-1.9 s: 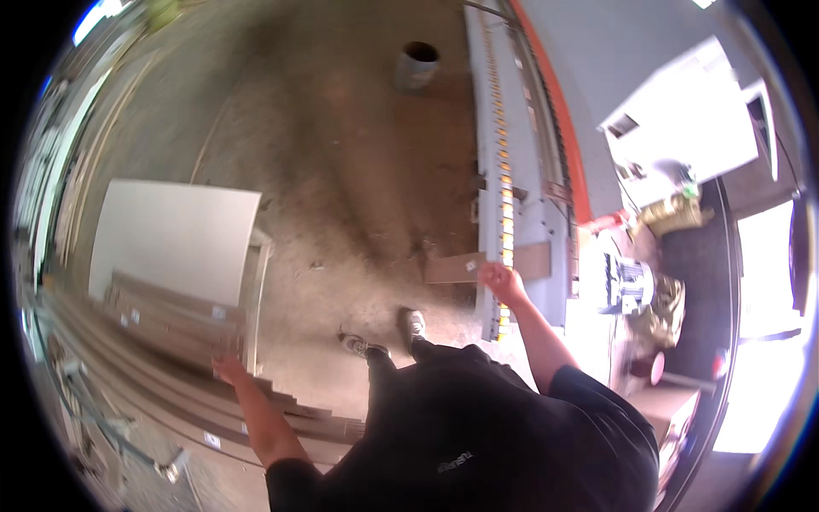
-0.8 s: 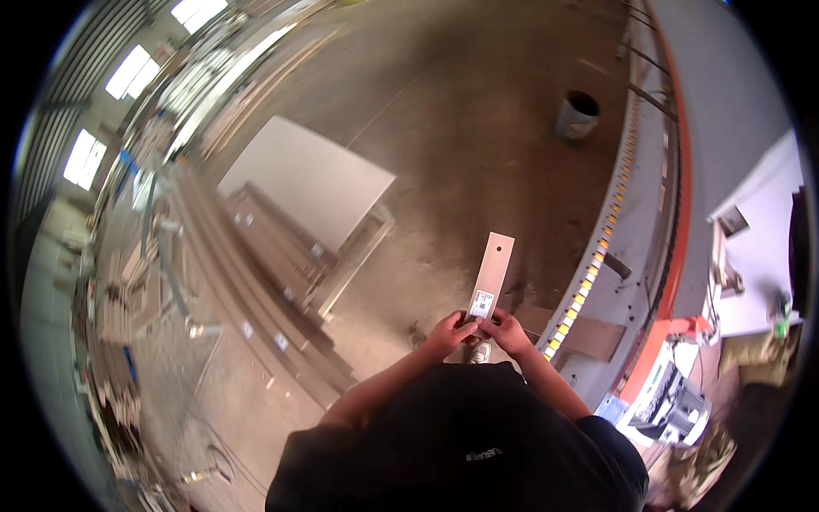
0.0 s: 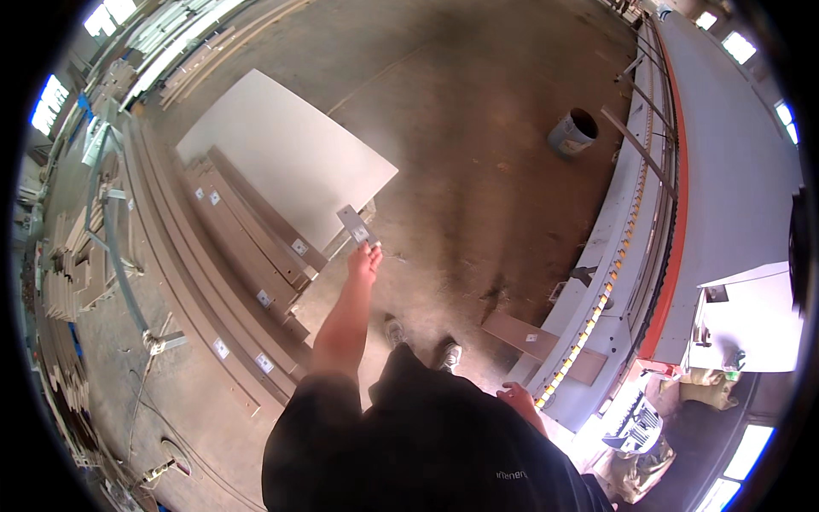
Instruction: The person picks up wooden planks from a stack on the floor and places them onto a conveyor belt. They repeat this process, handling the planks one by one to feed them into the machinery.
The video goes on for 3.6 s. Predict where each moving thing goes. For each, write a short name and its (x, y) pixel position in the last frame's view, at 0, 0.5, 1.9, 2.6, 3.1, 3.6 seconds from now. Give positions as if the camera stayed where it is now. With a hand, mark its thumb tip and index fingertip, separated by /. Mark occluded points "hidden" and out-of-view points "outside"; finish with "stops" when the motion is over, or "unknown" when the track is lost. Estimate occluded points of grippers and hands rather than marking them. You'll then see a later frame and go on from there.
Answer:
short wooden plank with label: (357, 228) (325, 186) stops
long wooden plank with end label: (264, 212) (264, 212) (282, 209) (271, 194) stops
long drilled wooden plank with label: (639, 151) (639, 151) (639, 151) (639, 151) (549, 306) (463, 304)
left hand: (366, 242)/(371, 243) (382, 259)/(381, 259) (347, 277)/(340, 276) (415, 346)/(412, 342) (419, 327)/(416, 321) (447, 297)/(454, 299)
right hand: (497, 394)/(505, 388) (489, 400)/(494, 392) (493, 397)/(498, 392) (592, 318)/(606, 303) (581, 350)/(591, 333) (527, 355)/(533, 329)

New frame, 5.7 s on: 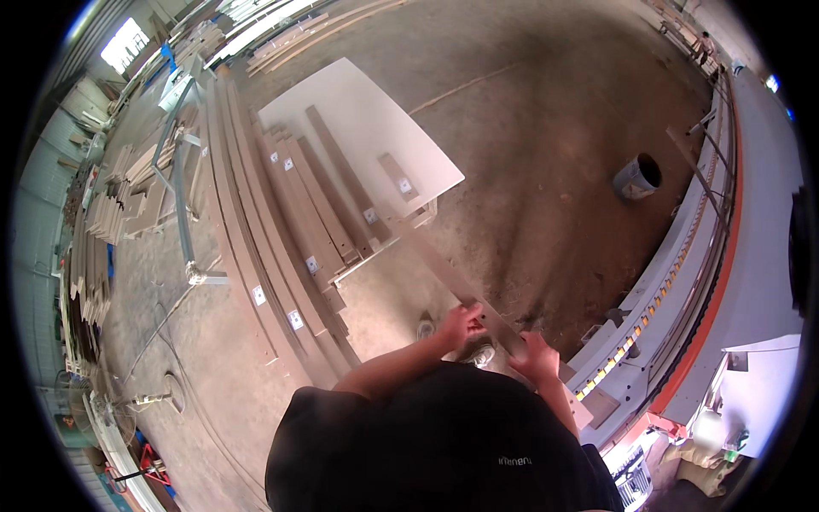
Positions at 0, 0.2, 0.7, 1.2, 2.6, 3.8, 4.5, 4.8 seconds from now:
long drilled wooden plank with label: (471, 302) (452, 288) (374, 244) (337, 205) (327, 182) stops
long drilled wooden plank with label: (697, 174) (697, 174) (697, 174) (697, 174) (697, 174) (608, 343) (435, 290) (360, 241)
left hand: (478, 305)/(486, 311) (438, 271)/(443, 274) (442, 312)/(448, 313) (380, 279)/(381, 278) (417, 339)/(418, 340) (489, 342)/(491, 339) (426, 272)/(430, 269) (444, 316)/(450, 319)
right hand: (516, 361)/(527, 337) (548, 379)/(558, 355) (463, 342)/(468, 314) (512, 394)/(519, 379) (554, 366)/(554, 370) (606, 386)/(619, 372) (522, 365)/(528, 342) (461, 337)/(466, 314)

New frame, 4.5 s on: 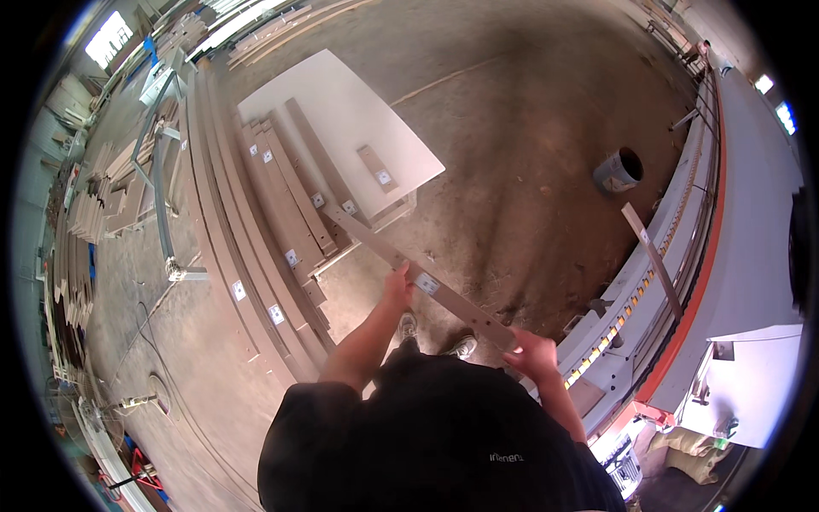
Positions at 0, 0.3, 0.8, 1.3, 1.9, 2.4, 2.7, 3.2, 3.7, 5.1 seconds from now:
long drilled wooden plank with label: (417, 276) (348, 231) (309, 185) (306, 172) (306, 172) (306, 172) (306, 172) hidden hidden hidden
long wooden plank with label: (654, 260) (654, 260) (654, 260) (602, 323) (527, 297) (416, 272) (355, 234) (312, 194) (309, 175) (309, 175)
left hand: (406, 262)/(410, 260) (425, 307)/(431, 309) (359, 263)/(361, 263) (412, 306)/(413, 305) (495, 325)/(500, 326) (407, 262)/(413, 263) (417, 290)/(425, 293) (352, 260)/(356, 259) (398, 298)/(400, 299) (419, 321)/(415, 320)
right hand: (505, 355)/(511, 331) (443, 327)/(448, 304) (498, 368)/(506, 354) (601, 358)/(623, 342) (527, 347)/(542, 327) (498, 351)/(507, 326) (433, 315)/(439, 286) (489, 363)/(497, 350) (488, 371)/(492, 364) (571, 350)/(560, 359)

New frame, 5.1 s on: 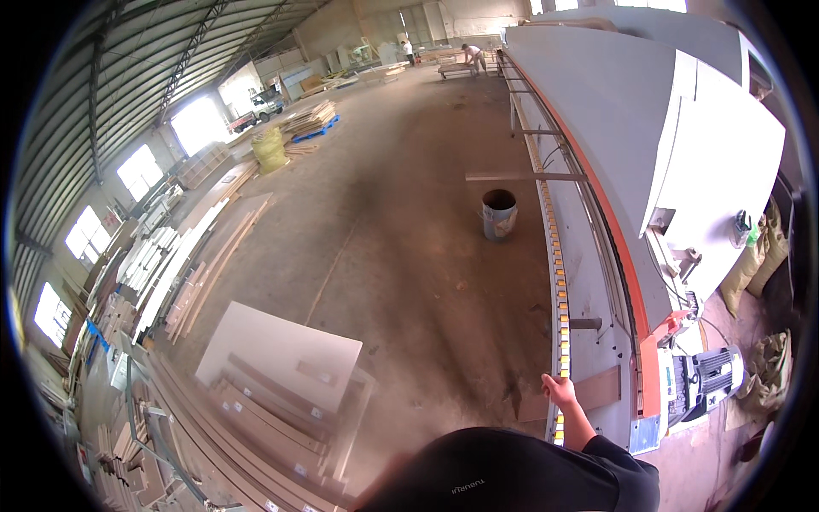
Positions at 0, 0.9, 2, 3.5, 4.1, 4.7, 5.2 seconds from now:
long plain wooden plank: (526, 177) (526, 177) (526, 177) (424, 388) (321, 425) (283, 421) (270, 410)
left hand: (420, 456)/(419, 458) (434, 442)/(432, 445) (436, 451)/(434, 455) (468, 417)/(474, 412) (374, 426)/(381, 422) (364, 449)/(368, 446) (356, 445)/(359, 442)
right hand: (545, 376)/(545, 389) (545, 377)/(546, 390) (553, 360)/(554, 356) (536, 400)/(535, 378) (484, 431)/(475, 414) (433, 434)/(431, 430) (538, 391)/(539, 377)

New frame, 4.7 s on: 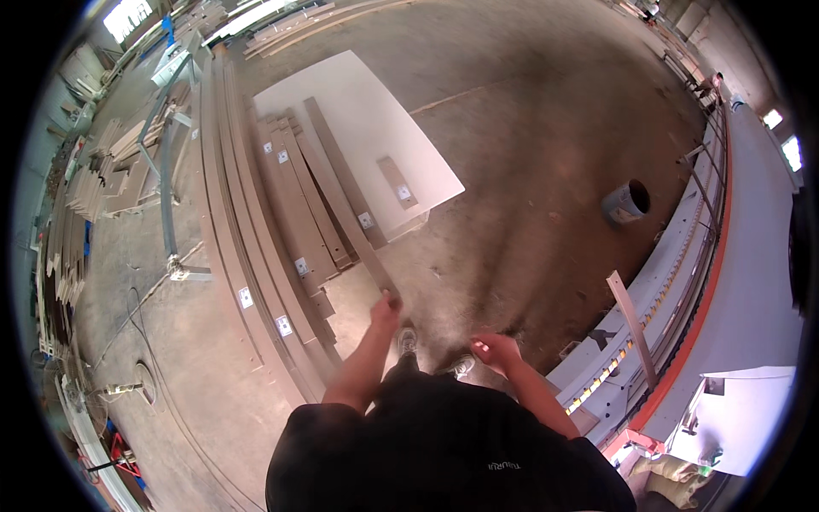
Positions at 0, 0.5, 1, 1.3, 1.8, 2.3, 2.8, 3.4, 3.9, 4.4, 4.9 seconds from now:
long plain wooden plank: (342, 218) (327, 188) (327, 188) (327, 188) (327, 188) (327, 188) (327, 188) hidden hidden hidden hidden
long plain wooden plank: (633, 328) (633, 328) (606, 362) (554, 360) (439, 309) (404, 278) (397, 273) (353, 232) (330, 191) stops
long wooden plank with label: (704, 196) (704, 196) (704, 196) (704, 196) (704, 196) (704, 196) (704, 196) (704, 196) (704, 196) (704, 196) (597, 327)
left hand: (383, 291)/(389, 291) (378, 280)/(382, 279) (449, 372)/(449, 367) (505, 355)/(509, 354) (417, 290)/(426, 290) (435, 325)/(447, 325) (431, 325)/(442, 326) (387, 300)/(395, 302) (365, 268)/(361, 265) (415, 365)/(412, 364) (414, 358)/(413, 357)
right hand: (475, 347)/(473, 340) (562, 386)/(571, 377) (583, 408)/(595, 395) (522, 377)/(536, 355) (497, 374)/(506, 347) (449, 347)/(456, 325) (439, 346)/(450, 322) (465, 367)/(480, 339) (497, 401)/(509, 385) (584, 364)/(597, 356) (607, 388)/(620, 378)

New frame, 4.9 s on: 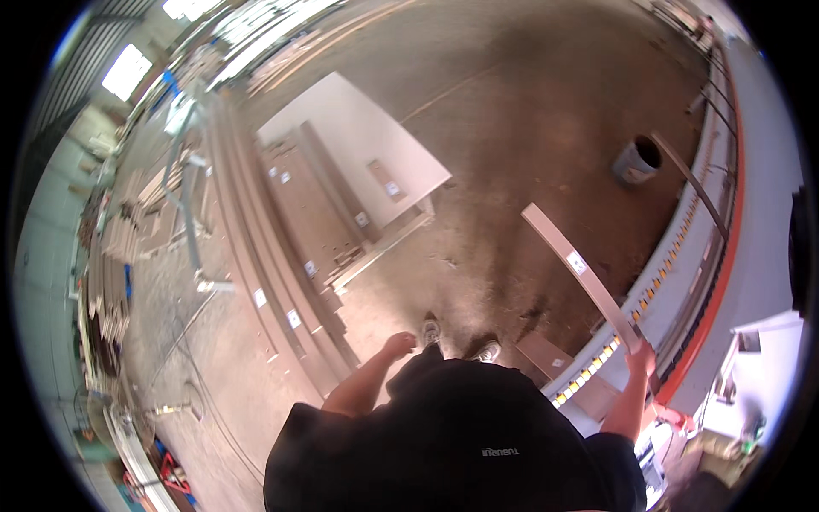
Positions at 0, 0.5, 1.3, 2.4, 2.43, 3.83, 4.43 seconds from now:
long wooden plank with label: (592, 284) (485, 324) (291, 257) (280, 218) (282, 216) (278, 223) (278, 223)
long drilled wooden plank with label: (692, 183) (692, 183) (692, 183) (692, 183) (692, 183) (427, 266) (353, 248)
left hand: (416, 342)/(417, 342) (489, 315)/(494, 318) (382, 287)/(371, 281) (331, 276)/(324, 277) (329, 282)/(323, 280) (435, 267)/(442, 269) (420, 298)/(412, 290)
right hand: (628, 355)/(641, 341) (524, 354)/(535, 331) (401, 336)/(398, 302) (495, 370)/(505, 354) (497, 369)/(507, 352) (505, 361)/(516, 335) (433, 329)/(435, 293)

